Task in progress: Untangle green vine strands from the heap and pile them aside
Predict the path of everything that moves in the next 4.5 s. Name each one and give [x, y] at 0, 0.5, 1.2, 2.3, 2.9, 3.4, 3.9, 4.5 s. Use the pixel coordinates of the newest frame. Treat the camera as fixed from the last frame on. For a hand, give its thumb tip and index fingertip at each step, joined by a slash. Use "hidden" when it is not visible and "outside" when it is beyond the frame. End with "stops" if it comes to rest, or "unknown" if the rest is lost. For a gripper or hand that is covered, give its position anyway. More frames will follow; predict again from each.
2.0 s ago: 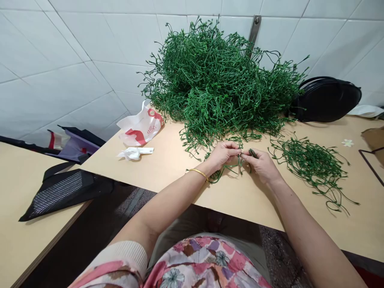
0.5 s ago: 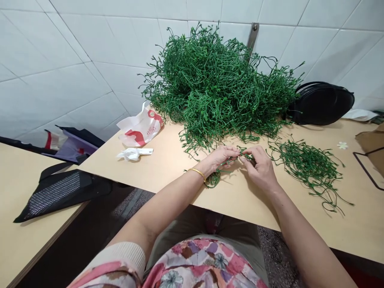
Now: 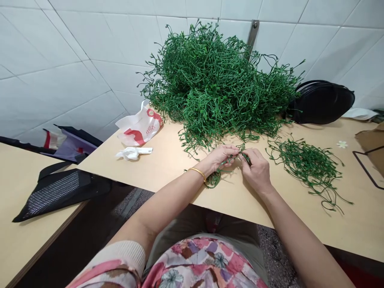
small bunch of green vine strands: [221, 170] [222, 173] [223, 172] [224, 176] [225, 174] [224, 177] [223, 177] [219, 173]
small dark snips: [247, 158] [243, 160] [282, 155] hidden hidden hidden hidden hidden
left hand: [241, 154]/[238, 151] [241, 153]/[238, 154] [242, 156]/[242, 152] [246, 155]/[241, 161] [244, 154]/[242, 158] [241, 155]/[240, 157] [245, 160]/[241, 162] [234, 152]/[234, 154]
right hand: [242, 157]/[239, 154] [239, 162]/[241, 168] [276, 153]/[275, 159] [247, 158]/[245, 161] [246, 156]/[244, 156] [245, 160]/[241, 161] [247, 154]/[243, 158] [252, 162]/[250, 163]

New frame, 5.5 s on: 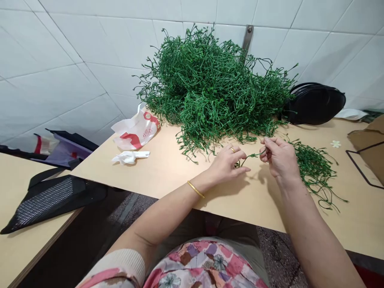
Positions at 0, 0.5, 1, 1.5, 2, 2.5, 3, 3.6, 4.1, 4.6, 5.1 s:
small bunch of green vine strands: [240, 162] [231, 167] [242, 163] [234, 166] [236, 165] [232, 170] [229, 166] [236, 170] stops
left hand: [253, 169]/[246, 165] [235, 145]/[234, 148] [232, 145]/[231, 148] [237, 152]/[235, 152] [236, 151]/[235, 152] [241, 154]/[235, 156] [236, 152]/[233, 156] [236, 155]/[232, 154] [239, 158]/[236, 159] [240, 161]/[237, 162] [239, 156]/[233, 159]
right hand: [263, 136]/[263, 142] [249, 147]/[245, 150] [249, 150]/[247, 153] [263, 142]/[257, 146] [247, 151]/[243, 152] [243, 157]/[241, 155] [238, 173]/[238, 182] [242, 156]/[241, 163] [240, 160]/[240, 161] [243, 157]/[241, 157] [243, 156]/[242, 160]

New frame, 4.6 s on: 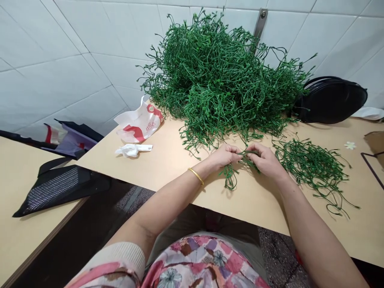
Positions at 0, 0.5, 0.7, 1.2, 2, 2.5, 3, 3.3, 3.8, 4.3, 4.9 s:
left hand: [244, 159]/[241, 160] [243, 154]/[237, 156] [246, 155]/[238, 157] [239, 151]/[235, 152] [243, 156]/[237, 158] [244, 155]/[236, 158] [244, 157]/[237, 158] [245, 153]/[239, 155] [243, 156]/[239, 157] [248, 157]/[238, 160] [240, 146]/[235, 149]
right hand: [247, 155]/[245, 155] [247, 154]/[246, 158] [251, 152]/[251, 154] [309, 142]/[321, 137] [244, 154]/[245, 157] [245, 156]/[248, 160] [245, 159]/[246, 165] [248, 151]/[249, 161] [244, 151]/[246, 158] unknown

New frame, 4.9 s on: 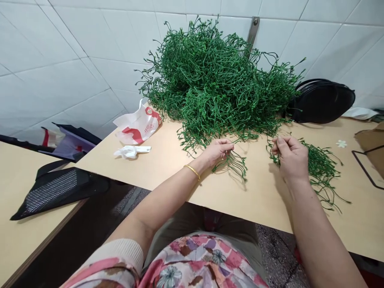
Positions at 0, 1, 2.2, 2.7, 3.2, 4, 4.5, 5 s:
white and red plastic bag: [139, 125] [139, 125] [118, 99] hidden hidden hidden hidden hidden
small bunch of green vine strands: [232, 162] [227, 165] [228, 168] [228, 168] [228, 168] [225, 171] [227, 168] [214, 158]
left hand: [236, 146]/[231, 149] [237, 153]/[235, 149] [133, 120]/[124, 124] unknown
right hand: [275, 137]/[271, 143] [237, 151]/[230, 148] [250, 158]/[248, 161] [259, 156]/[254, 156] unknown

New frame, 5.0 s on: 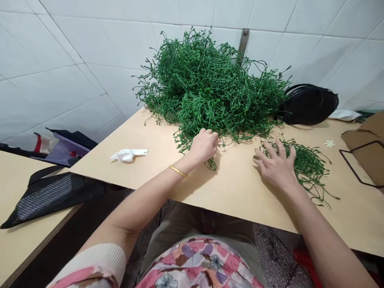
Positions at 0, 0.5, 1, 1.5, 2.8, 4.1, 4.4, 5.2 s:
small bunch of green vine strands: [210, 160] [205, 160] [218, 169] [233, 157] [230, 164] [232, 162] [228, 164] [234, 163]
small pile of green vine strands: [300, 166] [315, 162] [312, 163] stops
left hand: [219, 140]/[217, 144] [205, 145]/[204, 148] [217, 153]/[216, 159] [238, 142]/[236, 149] [234, 151]/[232, 147] [232, 147]/[226, 147] [232, 149]/[228, 149] [234, 151]/[232, 150]
right hand: [259, 159]/[258, 152] [276, 154]/[278, 145] [223, 167]/[224, 169] [241, 155]/[242, 160] [235, 152]/[231, 153] [230, 150]/[231, 153] [232, 154]/[229, 155] [233, 146]/[231, 147]

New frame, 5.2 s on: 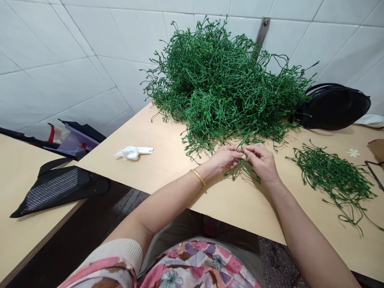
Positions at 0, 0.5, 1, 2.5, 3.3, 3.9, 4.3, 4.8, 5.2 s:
small bunch of green vine strands: [243, 167] [242, 169] [242, 169] [237, 175] [230, 166] [238, 172] [234, 172] [240, 176] [243, 172]
left hand: [245, 156]/[243, 154] [245, 157]/[239, 158] [241, 161]/[237, 162] [243, 153]/[237, 158] [239, 149]/[237, 155] [242, 152]/[239, 152] [243, 152]/[238, 155] [243, 150]/[238, 153] [241, 147]/[239, 150]
right hand: [244, 151]/[241, 151] [243, 151]/[244, 154] [245, 158]/[240, 160] [242, 162]/[242, 166] [232, 170]/[235, 178] [239, 154]/[235, 157] [244, 159]/[240, 162] [279, 158]/[283, 162] [275, 155]/[275, 162]

